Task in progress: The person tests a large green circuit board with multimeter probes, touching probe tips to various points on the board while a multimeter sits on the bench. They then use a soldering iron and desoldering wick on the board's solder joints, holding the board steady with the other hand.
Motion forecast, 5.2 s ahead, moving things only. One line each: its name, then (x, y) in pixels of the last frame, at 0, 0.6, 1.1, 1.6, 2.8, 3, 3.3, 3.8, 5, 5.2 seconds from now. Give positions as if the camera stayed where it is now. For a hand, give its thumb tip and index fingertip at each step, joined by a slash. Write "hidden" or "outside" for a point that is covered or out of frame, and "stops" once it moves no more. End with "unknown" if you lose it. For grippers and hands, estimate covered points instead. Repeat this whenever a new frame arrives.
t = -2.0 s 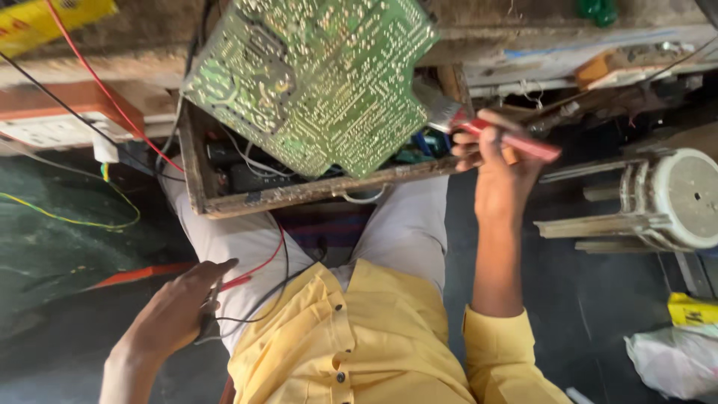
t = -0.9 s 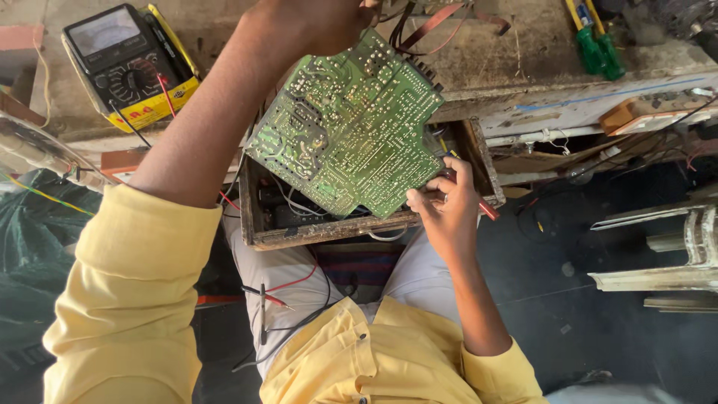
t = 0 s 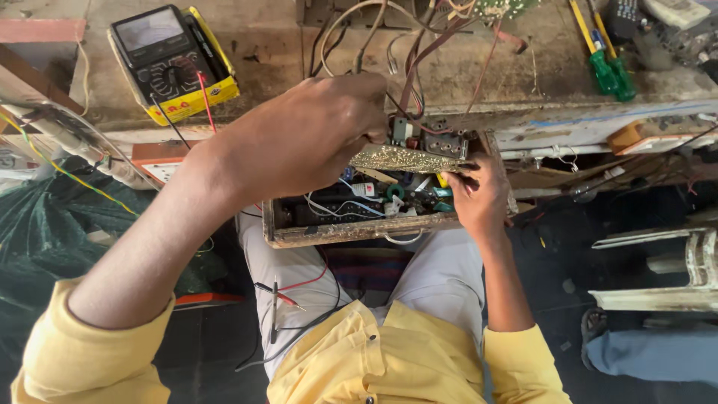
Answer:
large green circuit board: (395, 157) (418, 158) (424, 154) (425, 151) (395, 114) (386, 102) (368, 121) (342, 122) (344, 115) (348, 115)
black-handled soldering iron: hidden hidden hidden hidden hidden hidden hidden (662, 66) (632, 55) (638, 58)
left hand: (361, 143)/(377, 140) (421, 128)/(434, 121) (439, 121)/(437, 122) (468, 123)/(474, 116) (387, 54)/(409, 42) unknown
right hand: (445, 172)/(466, 157) (454, 172)/(473, 162) (465, 167)/(484, 159) (471, 167)/(486, 157) (469, 152)/(490, 131) (468, 153)/(488, 130) (442, 178)/(455, 140) (668, 79)/(660, 80) (637, 56)/(638, 61) (648, 59)/(645, 68)

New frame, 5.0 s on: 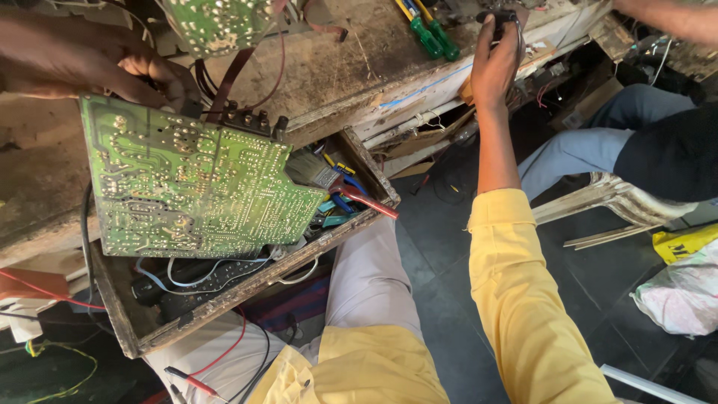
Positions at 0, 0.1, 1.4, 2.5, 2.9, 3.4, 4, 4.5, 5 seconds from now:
large green circuit board: (191, 185) (195, 184) (184, 197) (182, 199) (181, 198) (182, 194) (184, 193) (178, 198) (183, 190)
black-handled soldering iron: (485, 17) (491, 18) (219, 217) (154, 277) (202, 235) (192, 243) (126, 286) (140, 273) (188, 227)
left hand: (167, 108)/(177, 106) (165, 110)/(180, 98) (155, 103)/(169, 113) (161, 101)/(161, 111) (165, 99)/(160, 106) (167, 100)/(155, 102) (166, 99)/(145, 96) (161, 103)/(143, 103) (168, 96)/(154, 99)
right hand: (491, 17)/(493, 22) (501, 17)/(502, 27) (260, 241)/(274, 197) (218, 281)/(202, 272) (246, 245)/(261, 213) (240, 253)/(256, 219) (206, 278)/(208, 262) (219, 272)/(230, 239) (246, 231)/(261, 194)

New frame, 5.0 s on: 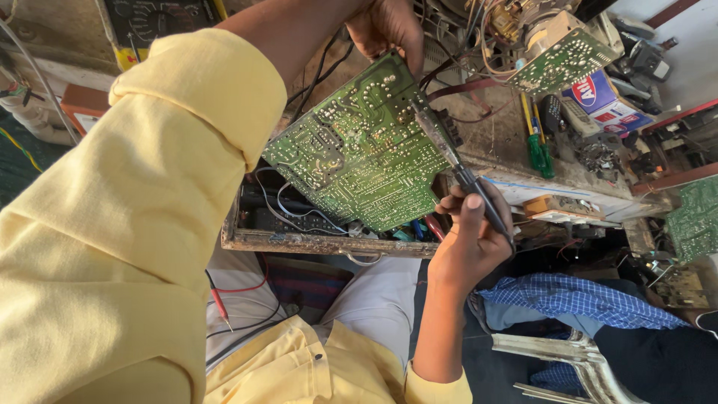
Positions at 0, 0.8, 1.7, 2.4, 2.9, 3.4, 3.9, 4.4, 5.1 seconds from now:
large green circuit board: (361, 146) (360, 146) (356, 146) (352, 165) stops
black-handled soldering iron: (461, 173) (446, 177) (487, 198) (514, 206) (629, 210) (605, 204) (579, 198) stops
tiny electronic component: hidden hidden hidden hidden hidden hidden (400, 264) (392, 268) (386, 274)
left hand: (411, 85)/(405, 81) (410, 84)/(405, 83) (395, 77)/(386, 78) (395, 58)/(381, 67) (378, 240)/(378, 242) (400, 247)/(398, 253) (393, 260)/(395, 265) (386, 271)/(391, 269) (381, 276)/(385, 275)
right hand: (474, 198)/(478, 182) (449, 204)/(460, 188) (506, 223)/(498, 208) (520, 224)/(514, 220) (641, 215)/(630, 211) unknown

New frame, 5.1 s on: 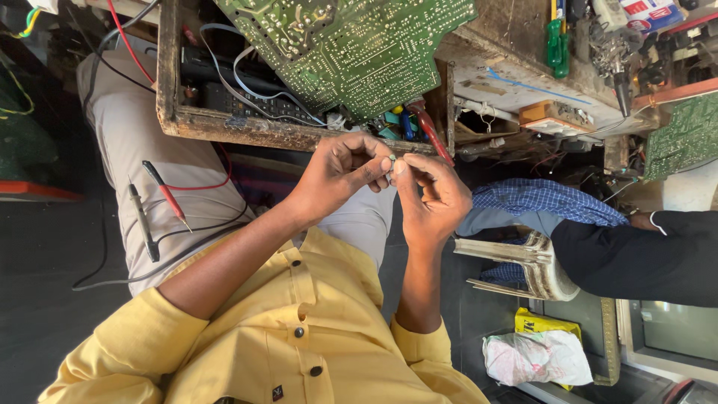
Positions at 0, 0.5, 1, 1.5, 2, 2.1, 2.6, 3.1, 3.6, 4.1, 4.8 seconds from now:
red multimeter probe: (167, 194) (167, 194) (167, 194) (167, 194) (167, 194) (167, 194) (167, 194) (167, 194) (232, 204) (330, 220) (462, 116)
black multimeter probe: (144, 222) (144, 222) (144, 222) (144, 222) (144, 222) (144, 222) (144, 222) (167, 218) (141, 219) (234, 193) (354, 100)
left hand: (386, 162)/(391, 162) (380, 163)/(389, 155) (376, 165)/(391, 156) (373, 164)/(389, 156) (371, 158)/(385, 149) (365, 154)/(380, 146) (268, 145)/(278, 140) (189, 190)/(169, 193) (163, 207)/(151, 204) (283, 211)/(291, 164) (428, 102)/(438, 74)
right hand: (400, 166)/(410, 156) (392, 167)/(408, 155) (394, 170)/(411, 157) (389, 171)/(406, 158) (424, 148)/(442, 149) (464, 114)/(477, 118) (510, 50)/(523, 47) (351, 183)/(348, 177) (197, 196)/(207, 188) (379, 205)/(402, 194) (480, 79)/(487, 69)

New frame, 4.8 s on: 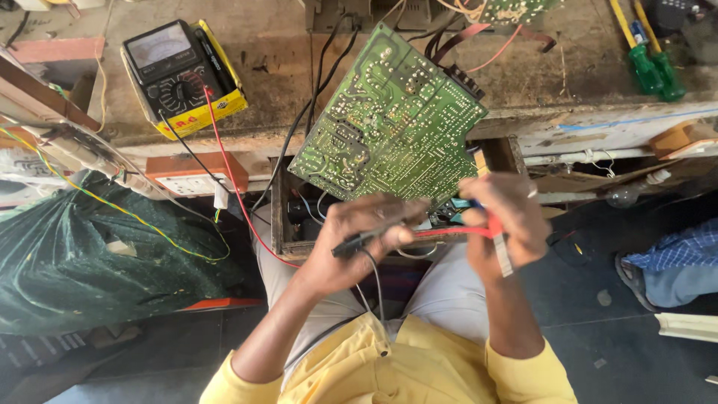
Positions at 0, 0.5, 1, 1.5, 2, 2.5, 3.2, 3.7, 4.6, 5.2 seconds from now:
large green circuit board: (387, 126) (387, 126) (387, 126) (387, 126) (387, 126) (387, 126) (387, 126) (387, 126) (369, 123) (368, 127)
red multimeter probe: (491, 224) (487, 127) (472, 119) (466, 113) (484, 95) (482, 98) (492, 187) (459, 218) stops
black multimeter probe: (376, 232) (389, 176) (397, 146) (395, 145) (430, 125) (425, 131) (355, 292) (338, 280) stops
left hand: (413, 238)/(422, 207) (410, 151)/(413, 120) (421, 115)/(426, 77) (417, 117)/(420, 79) (424, 143)/(424, 64) (424, 144)/(421, 72) (352, 279)/(381, 267) (374, 75)/(392, 50) (465, 25)/(468, 13) (431, 34)/(434, 19)
right hand: (473, 198)/(474, 187) (464, 105)/(474, 91) (453, 93)/(461, 80) (451, 91)/(458, 77) (458, 77)/(461, 68) (455, 80)/(460, 67) (491, 188)/(493, 173) outside outside outside

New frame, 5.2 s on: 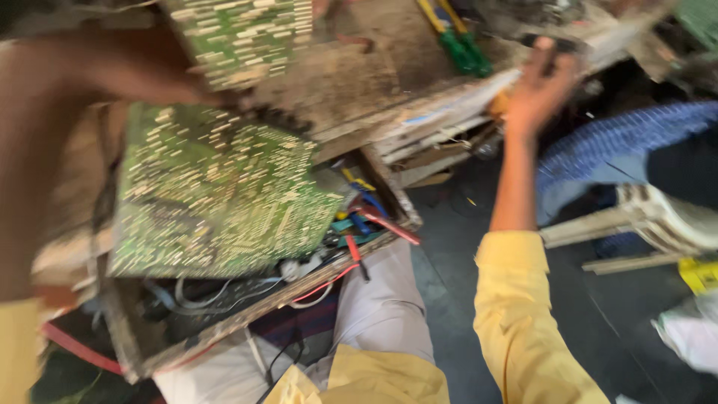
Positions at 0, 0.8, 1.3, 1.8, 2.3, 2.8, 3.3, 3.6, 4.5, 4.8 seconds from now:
large green circuit board: (219, 196) (204, 214) stops
black-handled soldering iron: (533, 42) (266, 249) (232, 262) (218, 278) (228, 272) (195, 294) (191, 290) (193, 296) (205, 287) (210, 282)
left hand: (236, 93)/(239, 68) (206, 139)/(191, 132) (205, 137)/(190, 131) (205, 132)/(193, 127) (214, 131)/(196, 125) (209, 137)/(204, 128) (220, 138)/(209, 124) (221, 139)/(209, 123) (204, 145)/(204, 141) (201, 138)/(190, 134)
right hand: (548, 43)/(547, 59) (318, 266)/(335, 231) (287, 276)/(300, 247) (273, 286)/(271, 268) (283, 279)/(281, 261) (250, 303)/(252, 285) (243, 303)/(247, 282) (245, 305)/(249, 283) (254, 298)/(261, 273) (258, 295)/(265, 271)

